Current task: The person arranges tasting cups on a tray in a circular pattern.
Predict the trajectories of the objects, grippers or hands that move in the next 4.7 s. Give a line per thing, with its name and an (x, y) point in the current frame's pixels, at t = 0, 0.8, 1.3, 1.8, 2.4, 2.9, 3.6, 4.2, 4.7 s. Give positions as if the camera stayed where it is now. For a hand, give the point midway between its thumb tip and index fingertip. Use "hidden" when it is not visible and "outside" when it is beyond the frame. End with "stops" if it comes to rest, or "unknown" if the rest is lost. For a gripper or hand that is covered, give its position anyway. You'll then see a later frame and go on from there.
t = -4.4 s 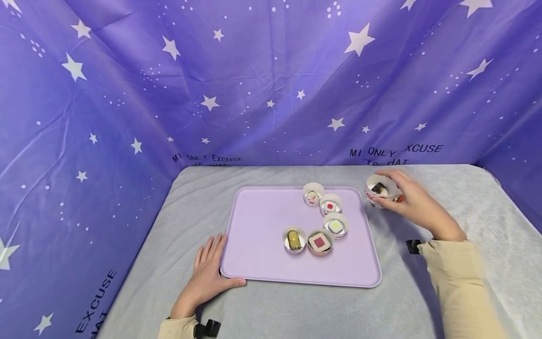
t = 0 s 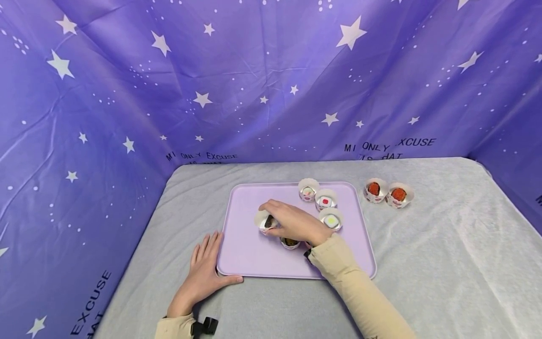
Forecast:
right hand: (264, 223) (268, 223) (270, 222) (281, 214) (309, 204) (332, 197) (356, 191) (371, 188) (380, 188)

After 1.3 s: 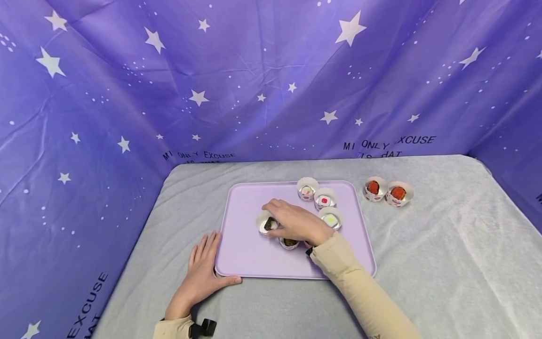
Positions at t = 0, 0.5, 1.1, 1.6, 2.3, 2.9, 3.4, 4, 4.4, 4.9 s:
right hand: (268, 223) (280, 214) (307, 204) (331, 197) (355, 191) (371, 187) (380, 188) (392, 189) (397, 188) (398, 192)

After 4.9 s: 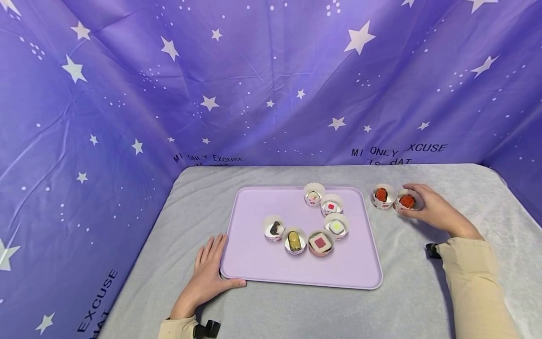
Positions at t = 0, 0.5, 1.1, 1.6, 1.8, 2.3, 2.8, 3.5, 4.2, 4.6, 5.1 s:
paper cup with red roe sushi: (408, 202) (409, 200) (409, 191) (395, 187) (385, 185) (362, 183) (345, 183) (323, 190) (304, 196) (293, 198) (284, 198)
right hand: (406, 200) (407, 199) (408, 190) (394, 185) (384, 183) (362, 182) (344, 182) (321, 188) (301, 197) (290, 198) (282, 200)

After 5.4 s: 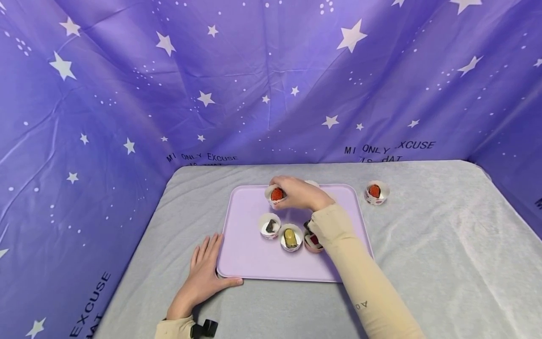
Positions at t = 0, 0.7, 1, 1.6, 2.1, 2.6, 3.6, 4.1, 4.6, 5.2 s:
right hand: (275, 198) (273, 203) (274, 201) (292, 191) (311, 190) (334, 189) (364, 186) (372, 190) stops

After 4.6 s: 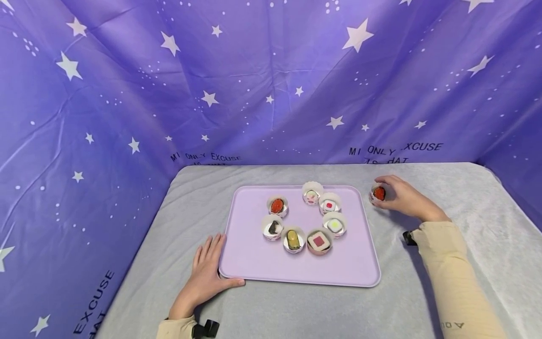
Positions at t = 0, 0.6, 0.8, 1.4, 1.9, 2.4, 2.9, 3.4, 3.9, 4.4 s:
paper cup with red roe sushi: (380, 194) (377, 192) (374, 189) (356, 182) (336, 179) (313, 181) (295, 184) (289, 187) (290, 189) (292, 194)
right hand: (380, 193) (378, 192) (374, 190) (355, 181) (335, 180) (312, 183) (293, 185) (288, 188) (289, 190) (292, 191)

